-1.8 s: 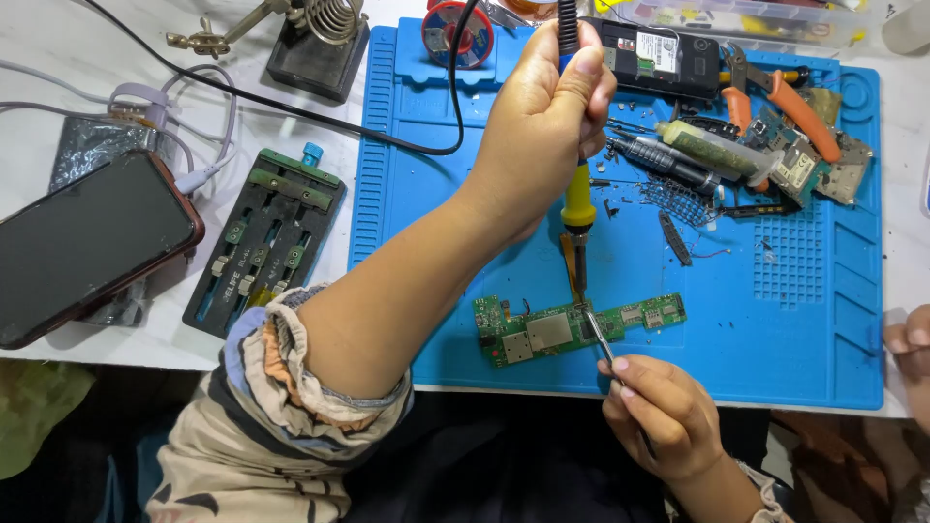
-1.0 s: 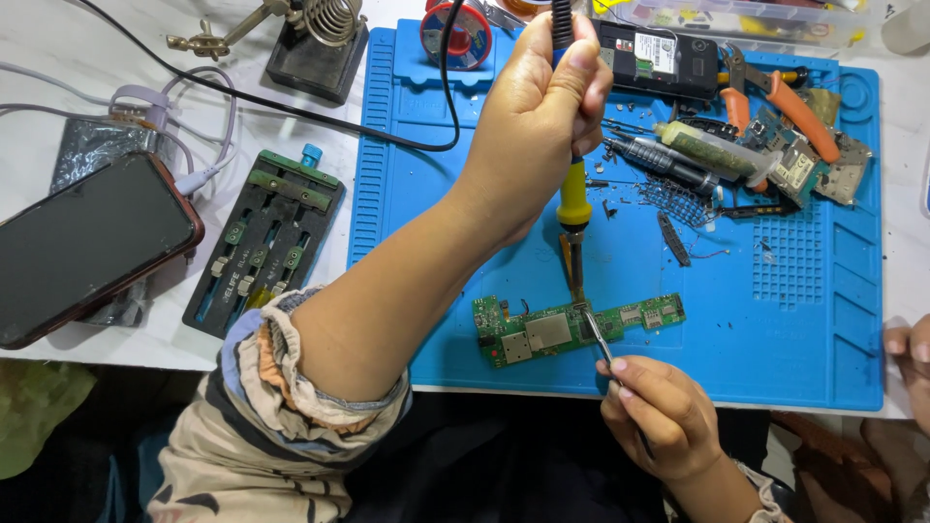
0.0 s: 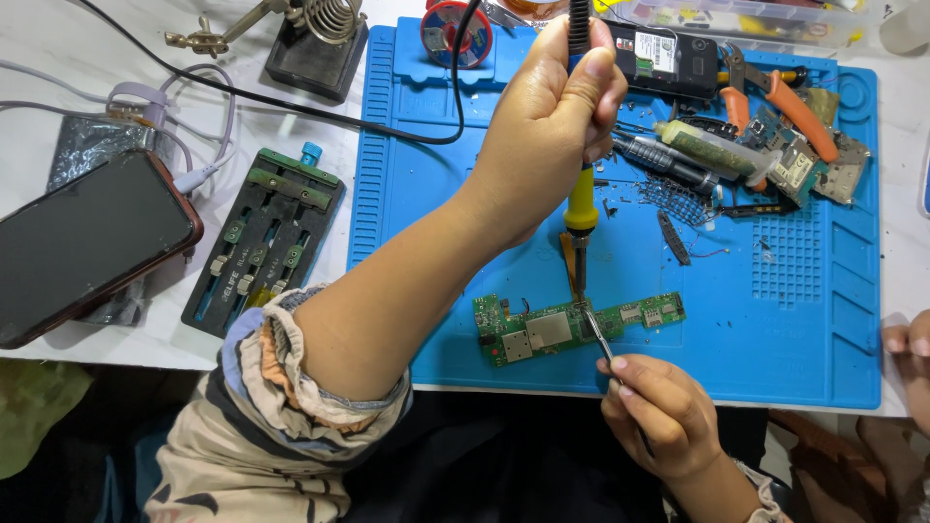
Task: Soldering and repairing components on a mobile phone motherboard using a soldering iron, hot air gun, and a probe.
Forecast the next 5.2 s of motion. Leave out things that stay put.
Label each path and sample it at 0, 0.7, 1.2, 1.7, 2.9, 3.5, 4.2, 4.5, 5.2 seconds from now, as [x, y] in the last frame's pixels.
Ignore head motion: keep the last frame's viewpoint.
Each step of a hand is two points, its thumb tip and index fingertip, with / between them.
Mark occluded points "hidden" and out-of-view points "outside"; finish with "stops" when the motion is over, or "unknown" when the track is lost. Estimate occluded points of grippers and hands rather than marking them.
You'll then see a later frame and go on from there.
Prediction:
yellow and blue soldering iron: [581, 193] [585, 191] [587, 198] [588, 198] [588, 199] [583, 201] [573, 191] [576, 190] [549, 166]
curved metal tweezers: [612, 360] [612, 361] [611, 360] [612, 362] [611, 362] [613, 363] [612, 361] [614, 362] [666, 289]
left hand: [609, 57]/[617, 69] [606, 51]/[616, 62] [618, 63]/[632, 68] [620, 67]/[630, 72] [623, 69]/[636, 72] [625, 64]/[638, 72] [595, 51]/[605, 57] [601, 48]/[618, 51] [548, 5]/[557, 18]
right hand: [611, 389]/[623, 393] [611, 392]/[624, 396] [611, 390]/[623, 395] [611, 391]/[623, 393] [614, 388]/[624, 393] [614, 387]/[624, 392] [611, 392]/[624, 396] [611, 393]/[624, 393] [686, 283]/[688, 290]

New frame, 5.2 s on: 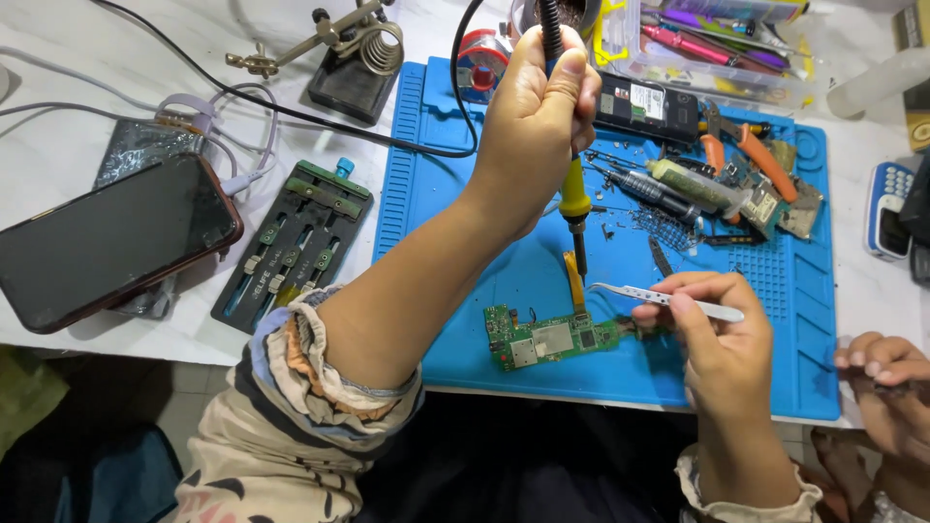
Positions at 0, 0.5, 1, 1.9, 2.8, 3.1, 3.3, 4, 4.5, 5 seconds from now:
yellow and blue soldering iron: [573, 185] [563, 185] [586, 221] [575, 211] [573, 213] [574, 212] [575, 211] [575, 212] [579, 219] [580, 218]
curved metal tweezers: [661, 299] [652, 318] [631, 375] [670, 336] [703, 306] [682, 323] [690, 306] [656, 307] [666, 353] [664, 349]
green phone motherboard with orange flex cable: [573, 337] [573, 337] [573, 337] [573, 337] [573, 337] [573, 337] [573, 337] [573, 337] [580, 363] [580, 363]
left hand: [580, 56]/[587, 67] [573, 48]/[580, 59] [629, 105]/[638, 108] [609, 85]/[612, 98] [606, 84]/[609, 98] [606, 84]/[609, 98] [607, 86]/[610, 104] [607, 83]/[613, 93] [617, 97]/[623, 110] [620, 94]/[626, 104]
right hand: [679, 294]/[680, 300] [674, 316]/[700, 319] [656, 390]/[675, 411] [693, 347]/[698, 347] [695, 313]/[711, 303] [670, 330]/[687, 321] [690, 295]/[703, 301] [644, 304]/[672, 304] [659, 354]/[686, 348] [659, 347]/[691, 341]

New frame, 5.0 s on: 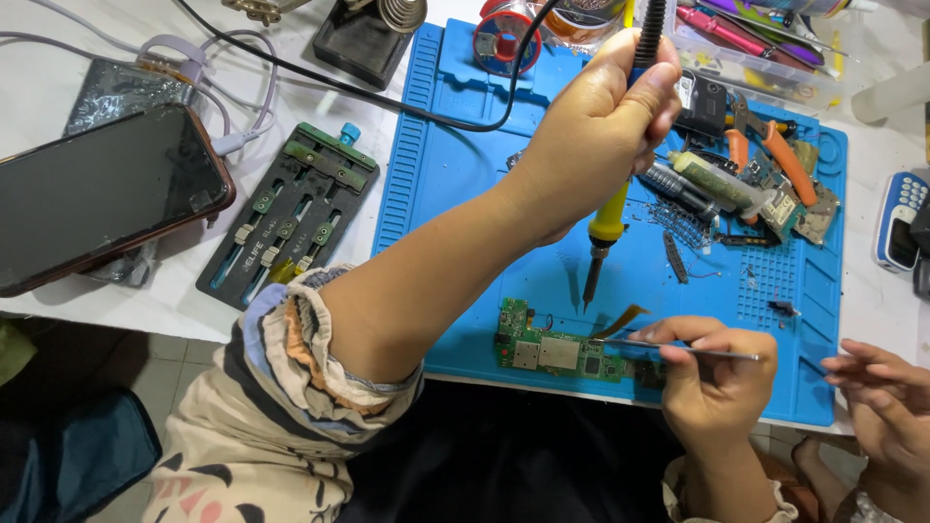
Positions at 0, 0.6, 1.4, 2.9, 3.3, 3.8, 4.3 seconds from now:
yellow and blue soldering iron: [612, 208] [647, 201] [687, 229] [877, 333] [803, 329] [822, 324] [851, 282]
curved metal tweezers: [680, 350] [682, 418] [679, 408] [694, 434] [688, 421] [689, 414] [700, 389]
green phone motherboard with orange flex cable: [586, 357] [602, 336] [606, 329] [520, 376] [525, 369] [532, 359] [600, 352]
left hand: [673, 72]/[678, 84] [694, 60]/[704, 76] [757, 104]/[768, 116] [842, 367]/[906, 357] [833, 378]/[900, 366] [818, 332]/[890, 356] [867, 339]/[915, 319]
right hand: [674, 348]/[709, 344] [663, 413]/[711, 435] [662, 398]/[705, 430] [663, 393]/[706, 423] [661, 396]/[708, 433] [669, 407]/[717, 437] [674, 382]/[723, 399]

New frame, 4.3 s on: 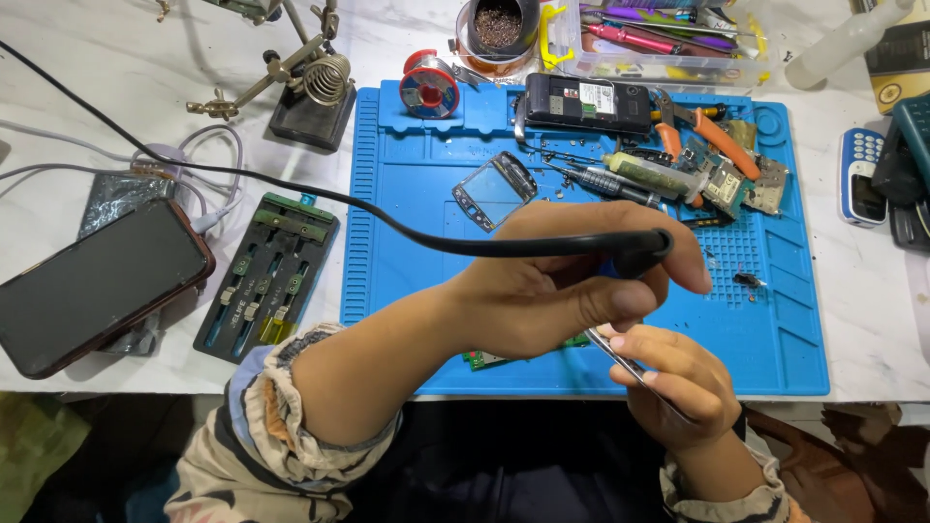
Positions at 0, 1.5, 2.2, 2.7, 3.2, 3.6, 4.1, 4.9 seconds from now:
yellow and blue soldering iron: [634, 256] [636, 233] [632, 225] [628, 216] [619, 210] [615, 209] [584, 175] [544, 170]
curved metal tweezers: [635, 372] [607, 373] [606, 366] [602, 350] [615, 309] [604, 298] [622, 310] [650, 327]
green phone motherboard with orange flex cable: [538, 350] [546, 348] [538, 347] [538, 347] [538, 347] [538, 347] [537, 335] [563, 316]
left hand: [640, 301]/[697, 278] [641, 268]/[692, 226] [644, 259]/[695, 242] [636, 252]/[693, 229] [629, 243]/[683, 204] [629, 243]/[687, 216] [606, 195]/[646, 165] [555, 181]/[607, 148]
right hand: [616, 369]/[652, 378] [615, 382]/[642, 388] [609, 372]/[639, 377] [602, 354]/[617, 347] [618, 303]/[652, 302] [598, 293]/[627, 261] [636, 310]/[666, 307] [655, 330]/[692, 330]

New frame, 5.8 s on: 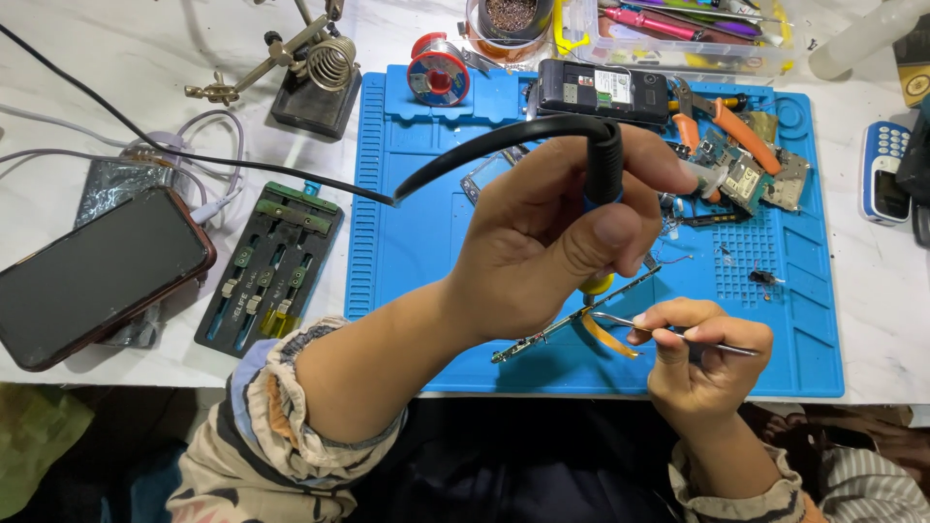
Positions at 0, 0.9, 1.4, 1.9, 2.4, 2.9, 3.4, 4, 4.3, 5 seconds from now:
yellow and blue soldering iron: [602, 196] [637, 215] [630, 195] [619, 183] [618, 179] stops
curved metal tweezers: [676, 333] [676, 315] [690, 335] [665, 289] [681, 288] stops
small black and silver phone component: [763, 278] [763, 278] [763, 278] [763, 278] [763, 278] [763, 278] [763, 278] [657, 250] [688, 269] [705, 263]
left hand: [623, 215]/[652, 195] [660, 242]/[702, 219] [654, 226]/[697, 194] [639, 210]/[661, 142] [641, 202]/[666, 140] [638, 201]/[677, 166] [640, 204]/[680, 172] [634, 194]/[670, 164] [638, 193]/[675, 168] [638, 202]/[680, 168]
right hand: [664, 333]/[702, 334] [664, 308]/[712, 301] [674, 328]/[746, 314] [633, 313]/[676, 260] [593, 360]/[596, 354] [594, 360]/[584, 352] [634, 326]/[625, 318] [663, 261]/[673, 245] [705, 260]/[695, 233] [597, 344]/[593, 347]

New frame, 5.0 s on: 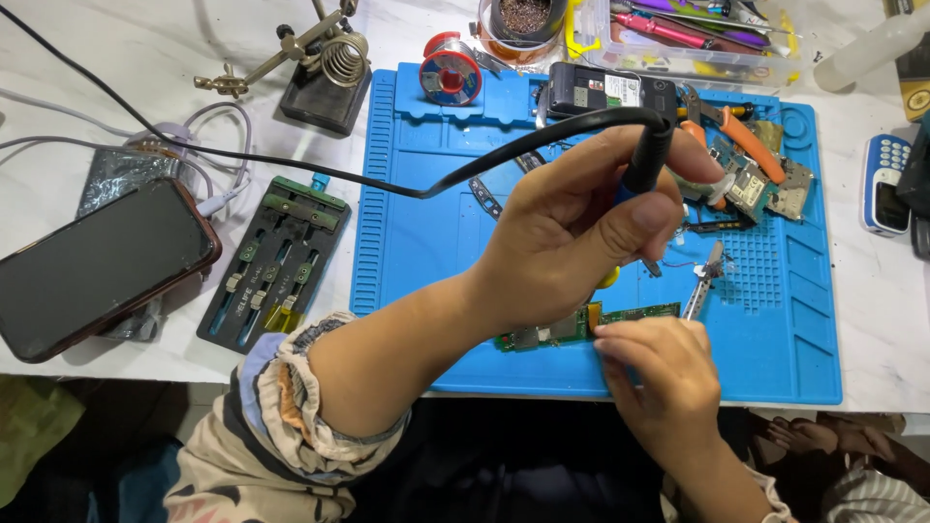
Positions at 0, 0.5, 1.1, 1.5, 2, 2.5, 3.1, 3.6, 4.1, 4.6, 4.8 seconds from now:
yellow and blue soldering iron: [636, 182] [634, 190] [633, 183] [633, 189] [642, 207] [645, 208] [639, 191] [632, 182] [621, 165] [627, 174] [627, 172]
green phone motherboard with orange flex cable: [586, 325] [601, 325] [602, 325] [608, 332] [611, 333] [611, 332] [609, 329] [600, 334] [596, 337] stops
left hand: [665, 202]/[706, 169] [653, 209]/[680, 187] [644, 203]/[652, 134] [655, 209]/[702, 178] [664, 227]/[707, 197] [667, 227]/[704, 203] [661, 204]/[705, 179] [655, 191]/[693, 170] [644, 173]/[677, 150] [652, 179]/[687, 154] [652, 179]/[685, 153]
right hand: [605, 345]/[601, 348] [610, 347]/[591, 357] [609, 354]/[596, 360] [611, 355]/[595, 368] [603, 351]/[597, 365] [607, 355]/[595, 368] [612, 358]/[597, 368] [611, 367]/[593, 370] [623, 355]/[616, 356] stops

